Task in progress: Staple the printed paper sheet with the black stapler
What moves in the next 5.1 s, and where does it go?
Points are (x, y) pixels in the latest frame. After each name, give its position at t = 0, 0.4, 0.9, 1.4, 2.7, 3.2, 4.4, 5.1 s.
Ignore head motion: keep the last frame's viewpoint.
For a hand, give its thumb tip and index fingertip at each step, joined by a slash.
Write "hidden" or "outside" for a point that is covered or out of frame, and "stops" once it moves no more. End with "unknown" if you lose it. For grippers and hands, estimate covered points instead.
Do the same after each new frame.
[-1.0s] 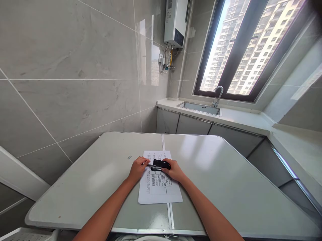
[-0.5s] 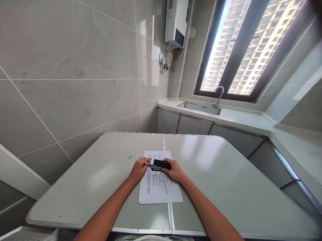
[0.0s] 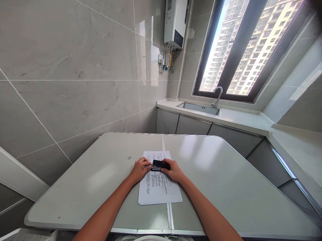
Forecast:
black stapler: (160, 165) (161, 165) (161, 165) (163, 164) (160, 169) (170, 156) (162, 166) (161, 164)
left hand: (152, 166)/(153, 166) (152, 167)/(153, 165) (151, 167)/(154, 166) (151, 167)/(154, 166) (152, 170)/(149, 167) (148, 163)/(151, 161) (135, 154)/(135, 155) (147, 165)/(149, 162)
right hand: (162, 169)/(161, 165) (163, 170)/(161, 165) (163, 169)/(161, 165) (163, 168)/(163, 163) (160, 173)/(160, 168) (169, 160)/(170, 156) (162, 170)/(162, 165) (161, 168)/(161, 163)

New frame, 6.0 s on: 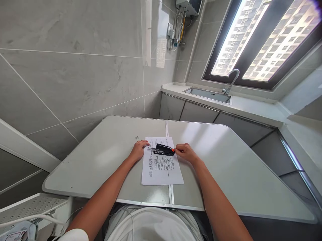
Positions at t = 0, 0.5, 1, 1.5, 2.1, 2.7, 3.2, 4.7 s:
black stapler: (164, 150) (162, 149) (158, 150) (168, 143) (164, 148) (165, 154) stops
small strip of staples: (137, 137) (137, 137) (137, 137) (137, 137) (137, 137) (137, 137) (137, 137) (140, 144)
left hand: (142, 149)/(150, 146) (146, 140)/(149, 138) (143, 138)/(147, 137) (146, 143)/(145, 142) (148, 144)/(148, 140) (155, 146)/(158, 144) (160, 154)/(164, 151) (139, 143)/(142, 143)
right hand: (177, 150)/(183, 154) (165, 154)/(163, 147) (164, 154)/(155, 153) (171, 148)/(169, 143) (164, 152)/(163, 149) (164, 152)/(165, 146) (159, 156)/(156, 154) (164, 156)/(161, 149)

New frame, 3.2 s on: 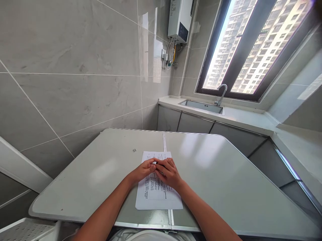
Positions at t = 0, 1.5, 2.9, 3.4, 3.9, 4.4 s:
black stapler: (160, 167) (162, 167) (165, 161) stops
small strip of staples: (134, 150) (138, 157) (147, 158) (150, 157) hidden hidden
left hand: (157, 167)/(162, 165) (136, 156)/(139, 157) (150, 162)/(151, 159) (150, 156)/(151, 155) (153, 160)/(155, 160) (154, 163)/(156, 162)
right hand: (157, 170)/(154, 168) (161, 169)/(159, 162) (164, 162)/(163, 157) (163, 164)/(162, 158) stops

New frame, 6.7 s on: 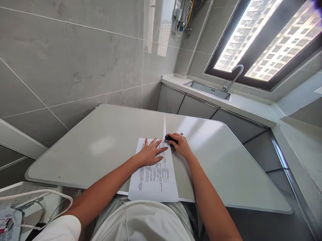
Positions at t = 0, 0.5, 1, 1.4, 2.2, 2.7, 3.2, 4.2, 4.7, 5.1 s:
black stapler: (171, 139) (169, 139) (167, 138) (166, 138) (166, 139) (165, 140) (177, 135) (157, 146) (180, 149) (183, 151)
printed paper sheet: (153, 168) (155, 168) (154, 167) (154, 167) (154, 167) (154, 167) (152, 166) (157, 164) (178, 165) (178, 164)
left hand: (163, 157)/(169, 148) (165, 159)/(169, 148) (165, 159)/(169, 148) (165, 160)/(169, 148) (164, 159)/(169, 148) (164, 159)/(168, 148) (163, 157)/(164, 142) (146, 136)/(145, 137) (146, 135)/(145, 137) (143, 133)/(144, 136)
right hand: (171, 140)/(166, 135) (169, 140)/(164, 134) (168, 139)/(164, 133) (167, 139)/(163, 134) (167, 140)/(162, 135) (167, 140)/(161, 136) (180, 135)/(178, 129) (159, 152)/(156, 141) (181, 152)/(180, 142) (180, 140)/(179, 135)

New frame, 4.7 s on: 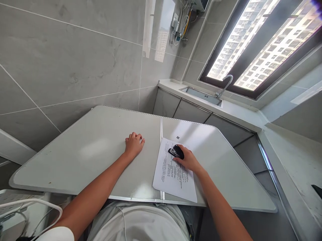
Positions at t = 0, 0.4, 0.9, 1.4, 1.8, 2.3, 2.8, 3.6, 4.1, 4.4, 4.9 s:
black stapler: (176, 152) (179, 154) (173, 156) (174, 160) (173, 160) (170, 156) (143, 152) (148, 151) (148, 152) (152, 151) (153, 150)
printed paper sheet: (175, 168) (174, 168) (167, 169) (170, 172) (172, 170) (173, 169) (148, 167) (153, 165) stops
left hand: (144, 139)/(142, 140) (140, 136)/(141, 139) (124, 129)/(124, 133) (149, 146)/(151, 147) (138, 138)/(140, 140) (158, 160)/(163, 150) (140, 144)/(141, 147) (137, 135)/(143, 133) (141, 137)/(144, 132) (147, 147)/(152, 144) (147, 155)/(152, 145)
right hand: (177, 155)/(176, 146) (177, 143)/(175, 139) (162, 140)/(161, 133) (161, 144)/(156, 139) (160, 140)/(156, 134) (169, 157)/(171, 156) (144, 157)/(144, 154) (151, 156)/(149, 152) (152, 157)/(151, 154) (154, 156)/(152, 152) (156, 154)/(154, 145)

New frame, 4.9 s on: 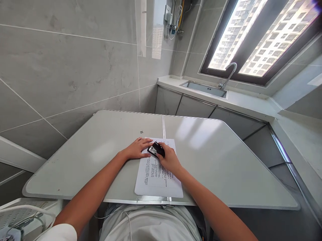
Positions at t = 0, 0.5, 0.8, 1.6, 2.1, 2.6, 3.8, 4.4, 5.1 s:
black stapler: (156, 150) (157, 151) (160, 151) (161, 152) (160, 151) (161, 152) (163, 145) (158, 145) (163, 147)
left hand: (151, 156)/(155, 145) (153, 158)/(157, 145) (154, 158)/(156, 146) (149, 162)/(156, 146) (149, 162)/(155, 147) (148, 162)/(155, 147) (135, 131)/(144, 127) (139, 132)/(146, 128) (140, 132)/(145, 131)
right hand: (159, 154)/(157, 145) (158, 156)/(155, 144) (165, 158)/(163, 152) (174, 152)/(175, 160) (175, 153)/(183, 159) (175, 153)/(183, 159) (165, 148)/(161, 142) (162, 151)/(154, 149) (162, 150)/(162, 146)

